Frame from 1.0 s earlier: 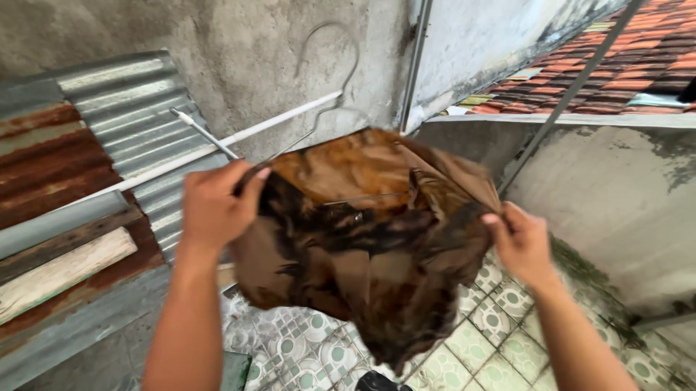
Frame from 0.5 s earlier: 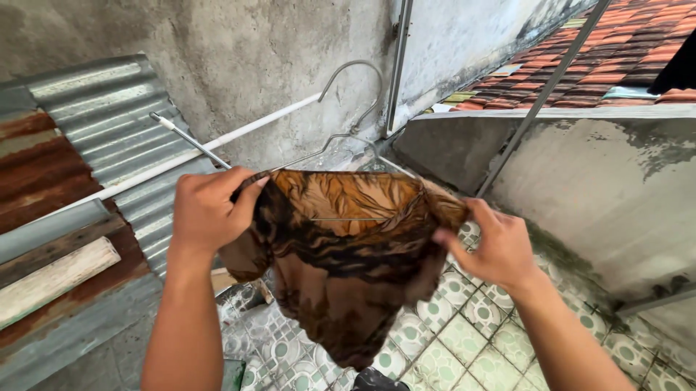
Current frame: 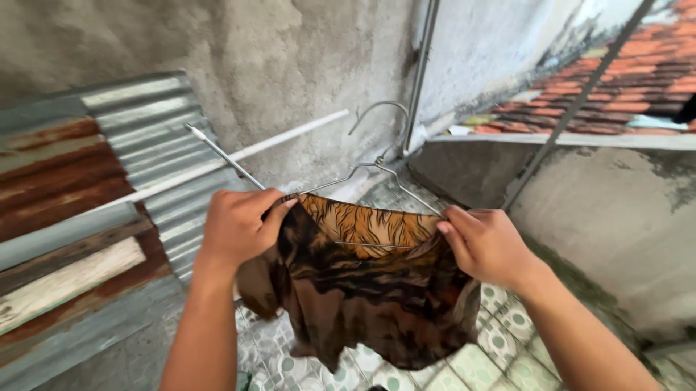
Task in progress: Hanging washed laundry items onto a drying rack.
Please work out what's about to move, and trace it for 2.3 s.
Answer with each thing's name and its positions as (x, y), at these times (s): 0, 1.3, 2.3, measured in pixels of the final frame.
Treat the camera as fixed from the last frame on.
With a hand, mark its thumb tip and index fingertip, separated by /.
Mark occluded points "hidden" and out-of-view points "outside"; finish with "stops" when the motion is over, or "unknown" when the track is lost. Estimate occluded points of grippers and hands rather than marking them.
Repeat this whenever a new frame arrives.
brown patterned shirt: (364, 277) hidden (417, 227)
thin metal clothes pole: (231, 161) (316, 176) hidden
left hand: (293, 204)/(285, 204) (345, 239)/(340, 224) outside

